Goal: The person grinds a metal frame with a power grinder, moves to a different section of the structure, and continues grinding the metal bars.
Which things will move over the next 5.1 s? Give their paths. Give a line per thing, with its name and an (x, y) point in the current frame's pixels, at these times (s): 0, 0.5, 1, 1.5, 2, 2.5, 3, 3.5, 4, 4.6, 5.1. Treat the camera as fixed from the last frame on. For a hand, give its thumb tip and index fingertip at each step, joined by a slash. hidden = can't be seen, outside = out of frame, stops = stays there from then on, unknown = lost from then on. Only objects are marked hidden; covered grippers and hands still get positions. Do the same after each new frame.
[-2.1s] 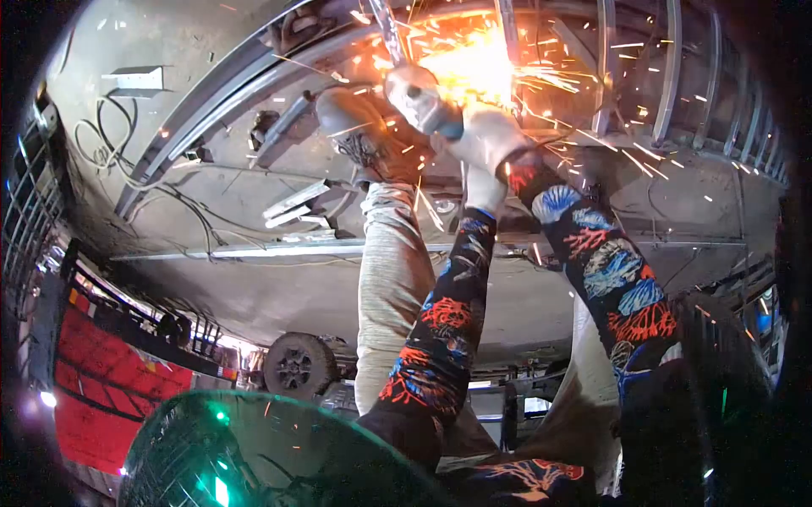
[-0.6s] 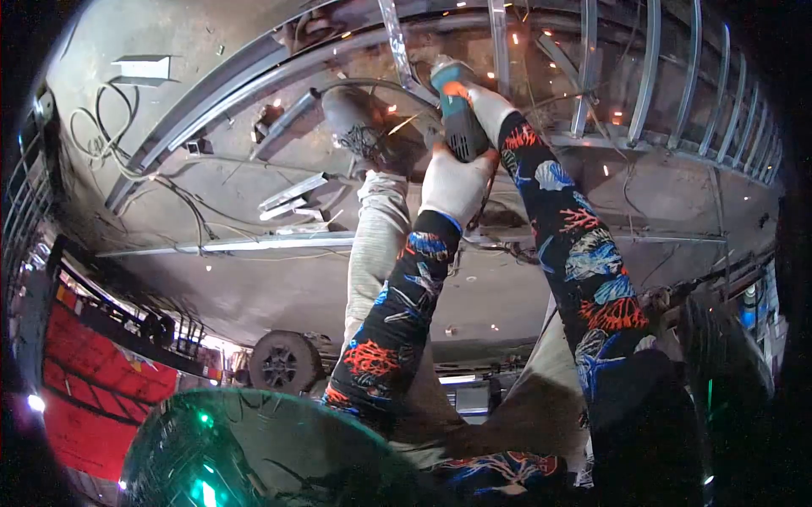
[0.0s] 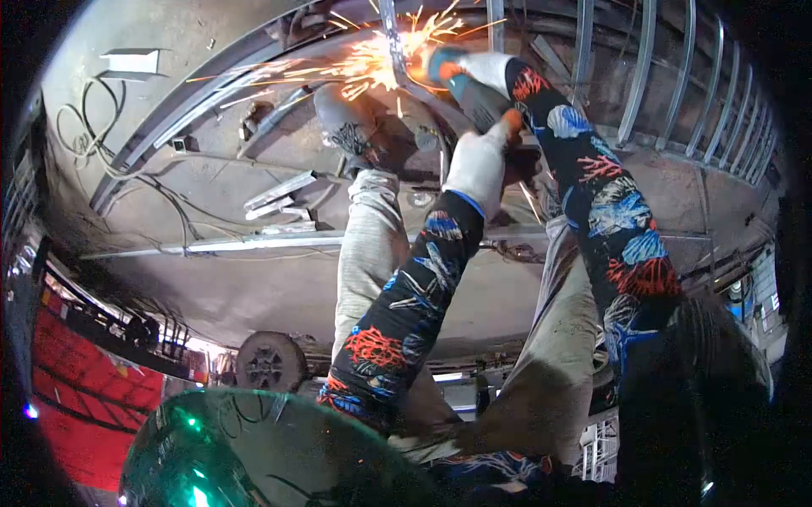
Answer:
left hand: (505, 118)/(522, 122) (501, 103)/(520, 111) (501, 107)/(520, 116) (499, 105)/(520, 115) (495, 105)/(514, 114) (496, 110)/(511, 120) (498, 102)/(513, 115) (494, 104)/(512, 113) (496, 103)/(515, 111) (503, 121)/(510, 131) (480, 123)/(496, 126)
right hand: (439, 72)/(451, 77) (439, 72)/(441, 79) (437, 71)/(437, 78) (436, 65)/(444, 70) (436, 64)/(441, 72) (440, 70)/(435, 79) (435, 68)/(434, 78) (434, 69)/(433, 74) (436, 67)/(435, 72) (446, 74)/(439, 82) (434, 65)/(432, 80)

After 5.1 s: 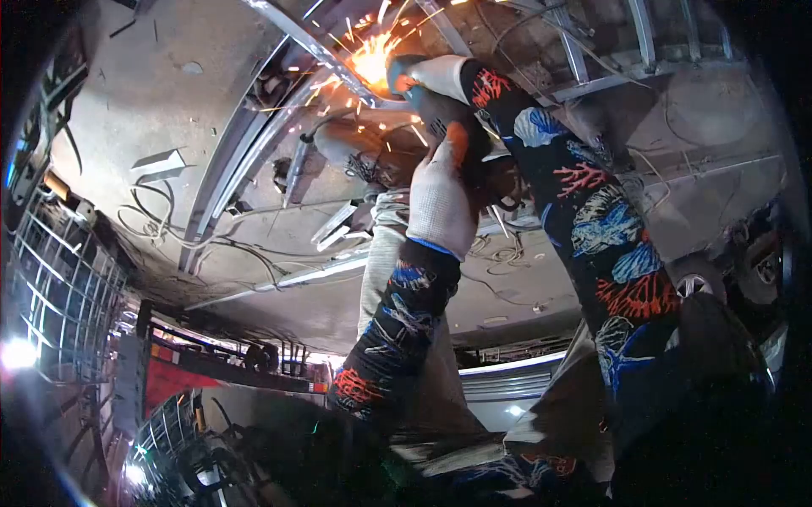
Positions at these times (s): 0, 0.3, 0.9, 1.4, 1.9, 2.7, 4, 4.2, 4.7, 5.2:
teal angle grinder: (440, 112) (463, 123) (422, 459) hidden outside hidden hidden hidden hidden hidden
left hand: (449, 135)/(476, 125) (502, 159)/(521, 148) (367, 488)/(350, 429) (352, 423)/(354, 418) (223, 428)/(238, 425) unknown
right hand: (397, 78)/(411, 87) (418, 108)/(446, 98) (444, 485)/(515, 458) unknown

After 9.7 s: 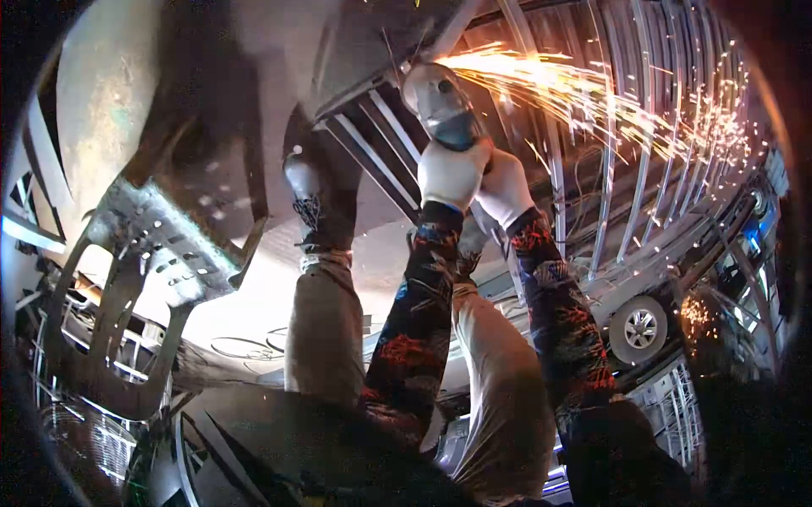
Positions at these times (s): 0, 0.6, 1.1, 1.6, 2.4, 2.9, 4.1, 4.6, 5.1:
teal angle grinder: (454, 129) (464, 134) (463, 134) (462, 131) (461, 137) (458, 140) (475, 129) (485, 228) (566, 265)
left hand: (487, 144)/(469, 151) (493, 153)/(473, 160) (495, 153)/(476, 161) (492, 150)/(474, 162) (495, 154)/(475, 163) (489, 156)/(471, 165) (499, 147)/(477, 158) (474, 241)/(474, 228) (567, 284)/(574, 284)
right hand: (461, 177)/(469, 164) (469, 176)/(478, 171) (470, 178)/(476, 171) (470, 173)/(479, 169) (469, 179)/(476, 171) (467, 179)/(473, 174) (473, 171)/(479, 163) (493, 296)/(505, 274) (551, 301)/(544, 275)

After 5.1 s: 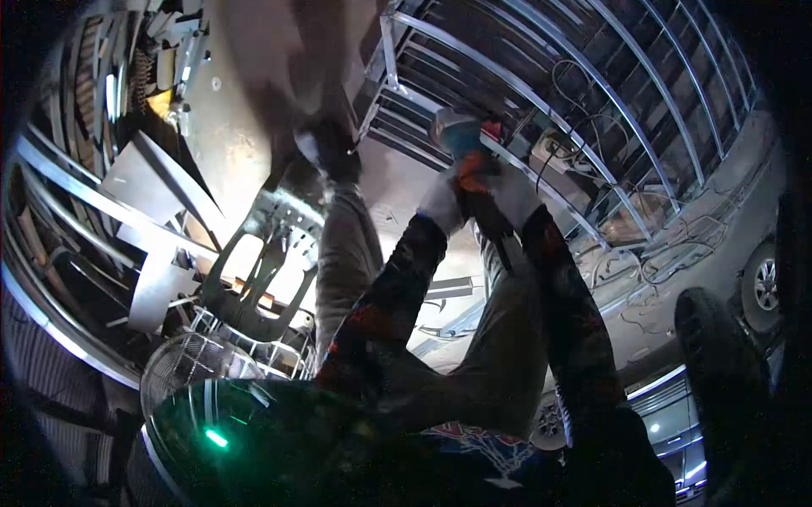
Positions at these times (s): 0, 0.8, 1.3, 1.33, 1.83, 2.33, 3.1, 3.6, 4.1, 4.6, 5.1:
teal angle grinder: (467, 147) (433, 84) (435, 76) (437, 77) (480, 116) (503, 148) (503, 137) (442, 93) (442, 87) stops
left hand: (462, 157)/(479, 157) (424, 74)/(437, 74) (417, 59)/(432, 55) (418, 59)/(434, 55) (408, 120)/(411, 127) (415, 139)/(420, 143) (448, 119)/(454, 116) (446, 112)/(451, 109) (461, 119)/(457, 114) (459, 127)/(459, 120) (459, 126)/(456, 121)
right hand: (474, 176)/(473, 164) (427, 84)/(420, 87) (421, 71)/(420, 78) (425, 72)/(424, 78) (491, 127)/(480, 133) (506, 160)/(486, 159) (507, 160)/(495, 154) (434, 74)/(431, 79) (423, 67)/(421, 73) (411, 66)/(409, 72) (404, 61)/(403, 67)

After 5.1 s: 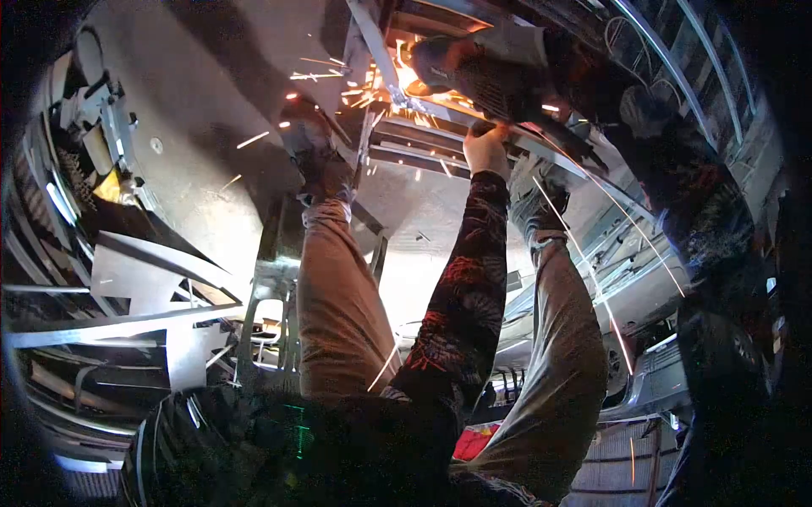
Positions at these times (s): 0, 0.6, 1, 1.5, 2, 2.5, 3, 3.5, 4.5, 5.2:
teal angle grinder: (482, 79) (487, 87) (476, 89) (491, 98) (457, 85) (477, 115) (484, 118) (479, 148) (453, 141) (440, 141)
left hand: (501, 126)/(494, 118) (501, 129)/(499, 125) (501, 135)/(500, 122) (487, 124)/(489, 122) (489, 129)/(489, 121) (472, 122)/(475, 118) (484, 121)/(491, 121) (468, 162)/(483, 158) (483, 146)/(481, 140) (476, 146)/(470, 142)
right hand: (410, 50)/(407, 58) (419, 52)/(415, 61) (426, 58)/(421, 68) (457, 70)/(451, 80) (451, 76)/(442, 87) (466, 95)/(454, 105) (489, 110)/(480, 103) (494, 199)/(489, 163) (471, 175)/(467, 138) (461, 172)/(458, 144)

